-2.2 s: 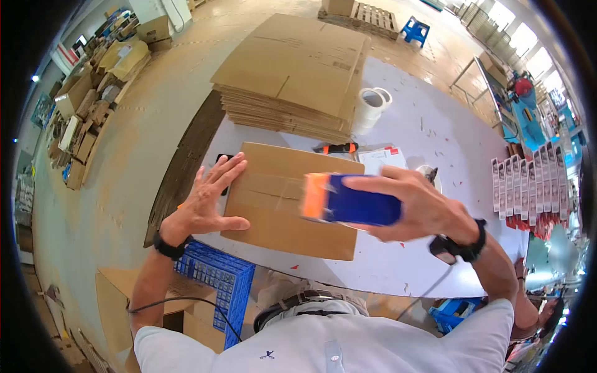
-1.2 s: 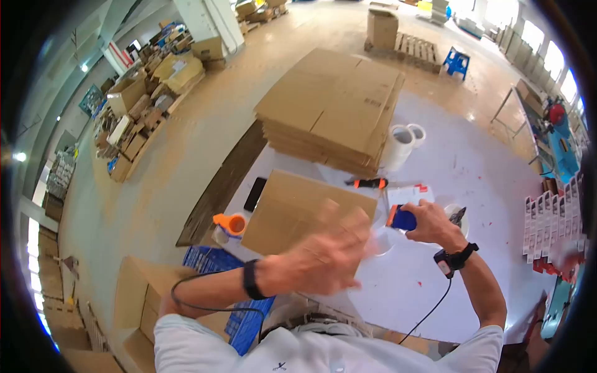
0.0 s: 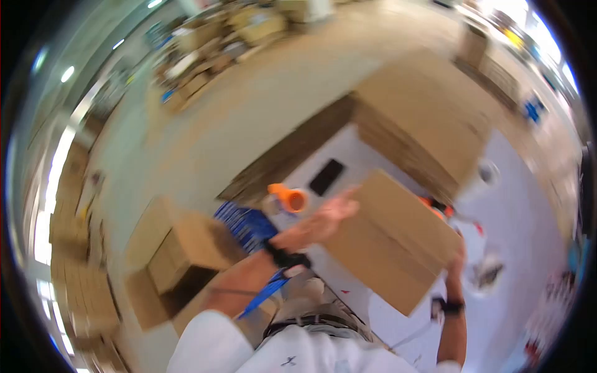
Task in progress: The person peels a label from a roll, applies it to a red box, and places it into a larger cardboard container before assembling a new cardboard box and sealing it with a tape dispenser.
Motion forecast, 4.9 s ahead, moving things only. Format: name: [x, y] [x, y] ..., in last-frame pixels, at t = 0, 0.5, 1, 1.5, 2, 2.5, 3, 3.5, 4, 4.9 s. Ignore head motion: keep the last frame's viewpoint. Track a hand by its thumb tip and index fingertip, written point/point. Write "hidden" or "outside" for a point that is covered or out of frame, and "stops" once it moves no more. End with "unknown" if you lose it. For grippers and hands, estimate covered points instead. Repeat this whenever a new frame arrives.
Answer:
sealed cardboard box: [390, 241] [323, 276] [161, 290] [119, 315] [122, 301] [124, 303] [163, 296] [153, 300] hidden hidden
folding cardboard box: [424, 112] [424, 112] [424, 112] [424, 112] [424, 112] [424, 112] [424, 112] [424, 112] [424, 112] [431, 100]
left hand: [355, 207]/[359, 192] [329, 273]/[322, 239] outside/[135, 323] [121, 334]/[115, 320] [112, 295]/[120, 291] [133, 316]/[133, 303] [179, 315]/[176, 303] [174, 307]/[173, 299] [241, 291]/[244, 283] [359, 83]/[355, 85]
right hand: [445, 245]/[451, 231] [427, 255]/[418, 252] [354, 261]/[360, 225] [130, 277]/[141, 267] [120, 268]/[132, 268] [143, 293]/[150, 281] [177, 293]/[183, 278] [210, 325]/[212, 315] [310, 318]/[316, 310] [456, 165]/[465, 168]

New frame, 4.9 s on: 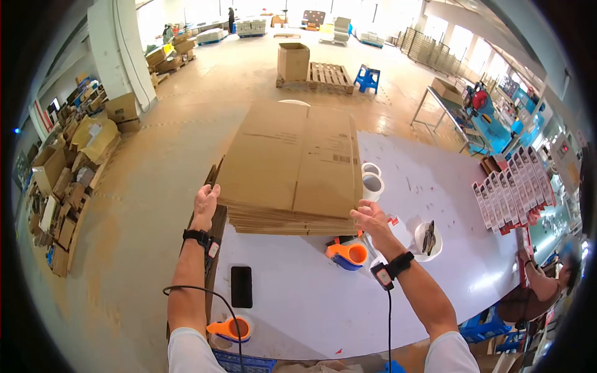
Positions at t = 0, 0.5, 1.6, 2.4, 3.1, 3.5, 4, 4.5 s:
folding cardboard box: [292, 159] [313, 213] [387, 293] [401, 345] [406, 348] [399, 366] [367, 371] outside
left hand: [218, 185]/[214, 186] [237, 272]/[237, 251] [328, 332]/[326, 314] outside outside outside [308, 357]/[308, 358] outside/[311, 368]
right hand: [354, 211]/[360, 202] [386, 259]/[375, 246] [423, 321]/[418, 307] [430, 323]/[470, 299] [466, 321]/[467, 326] [474, 347]/[477, 355] outside outside

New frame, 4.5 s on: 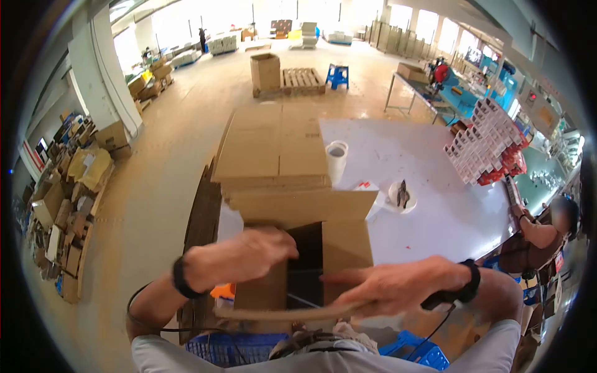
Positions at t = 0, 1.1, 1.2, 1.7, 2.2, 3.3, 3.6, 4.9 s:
blue and orange tape dispenser: [327, 210] [327, 210] [327, 210] [327, 210] [326, 211] [300, 214] [309, 211] [286, 221]
folding cardboard box: [303, 261] [304, 261] [305, 261] [303, 238] [309, 244] [314, 247] [307, 255] [307, 255]
left hand: [276, 264]/[284, 259] [257, 245]/[242, 217] [258, 241]/[245, 215] [258, 230]/[241, 203] [267, 227]/[245, 213] [273, 227]/[258, 202] [251, 224]/[259, 218] [252, 232]/[259, 235]
right hand: [355, 320]/[333, 313] [350, 289]/[348, 246] [349, 282]/[348, 244] [342, 266]/[334, 222] [331, 223]/[330, 214] [320, 231]/[287, 195] [328, 225]/[296, 192] [305, 234]/[261, 206]

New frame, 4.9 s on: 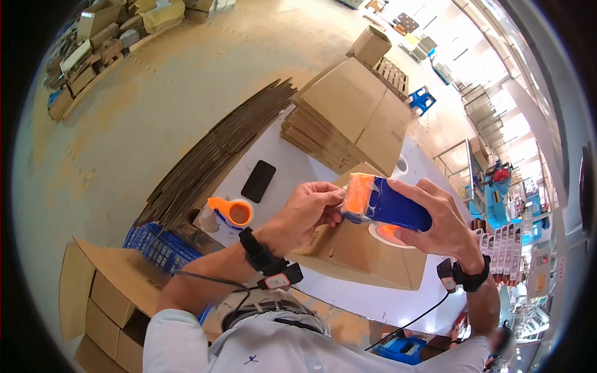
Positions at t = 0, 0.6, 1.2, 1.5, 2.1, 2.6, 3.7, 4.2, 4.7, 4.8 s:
blue and orange tape dispenser: [384, 205] [381, 206] [382, 206] [385, 209] [448, 263] [446, 263] [381, 217] hidden hidden hidden
folding cardboard box: [359, 244] [348, 241] [370, 244] [382, 249] [394, 237] [421, 241] [443, 242] [403, 229] [377, 232] [374, 233]
left hand: [343, 189]/[345, 196] [321, 210]/[318, 201] [341, 252]/[336, 189] [358, 242]/[356, 154] [348, 252]/[371, 173] [428, 282]/[454, 238] [443, 251]/[448, 216] [370, 245]/[355, 181] [357, 246]/[347, 194] [358, 248]/[347, 198]
right hand: [400, 232]/[392, 180] [396, 231]/[384, 183] [389, 229]/[385, 183] [397, 230]/[383, 187] [443, 281]/[452, 253] [436, 281]/[449, 254] [375, 226]/[377, 214] [421, 224]/[424, 208] [442, 254]/[427, 238] [425, 262]/[409, 248]

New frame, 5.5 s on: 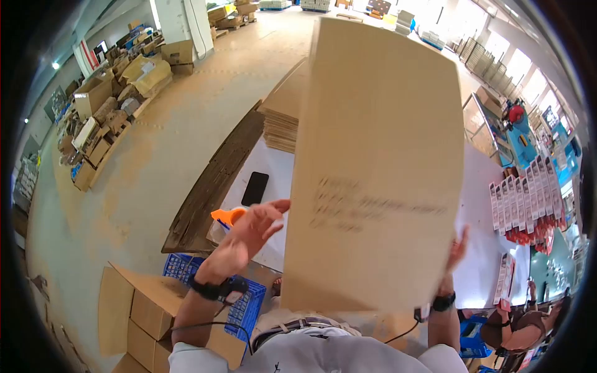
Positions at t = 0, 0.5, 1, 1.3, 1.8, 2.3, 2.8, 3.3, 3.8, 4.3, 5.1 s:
folding cardboard box: [375, 173] [347, 202] [325, 189] [324, 188] [326, 190] [323, 179] [319, 196] stops
red product box: [505, 280] [505, 280] [505, 280] [505, 280] [505, 280] [505, 280] [505, 280] [505, 280] [482, 268] [493, 258] [420, 249]
left hand: [245, 256]/[282, 204] [290, 194]/[283, 188] [245, 196]/[255, 197] [248, 197]/[255, 196] [245, 196]/[247, 196] [234, 189]/[243, 188] [285, 261]/[287, 257] [414, 288]/[413, 285] [453, 286]/[454, 282] [478, 275]/[487, 250] [414, 262]/[405, 246]
right hand: [463, 235]/[438, 222] [409, 217]/[393, 204] [399, 224]/[410, 204] [358, 228]/[351, 191] [330, 241]/[334, 221] [326, 232]/[332, 216] [437, 286]/[439, 284] [494, 303]/[499, 306] [499, 293]/[504, 286] [512, 264]/[507, 261] [414, 191]/[413, 175]

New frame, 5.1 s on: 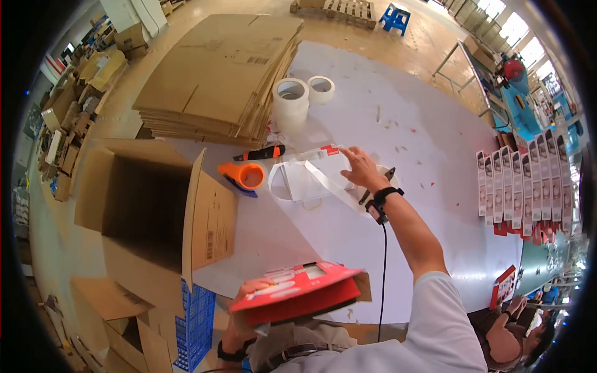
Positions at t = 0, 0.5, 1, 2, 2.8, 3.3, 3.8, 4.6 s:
red product box: [298, 292] [300, 287] [299, 289] [366, 311] [365, 327] [352, 308] [359, 330] [362, 316]
white paper leaflet: [315, 171] [317, 168] [326, 151] [403, 294] [489, 277] [470, 297] [469, 300] [401, 336]
left hand: [278, 313]/[265, 288] [269, 300]/[266, 282] [274, 308]/[264, 283] [330, 358]/[306, 293] [318, 348]/[315, 352] [330, 333]/[327, 321] [332, 325]/[315, 306] [326, 306]/[323, 288]
right hand: [343, 173]/[341, 148] [335, 165]/[334, 146] [356, 145]/[355, 144] [429, 298]/[431, 291] [495, 304]/[501, 297] [495, 318]/[500, 309] [497, 320]/[502, 310] [459, 324]/[458, 327]

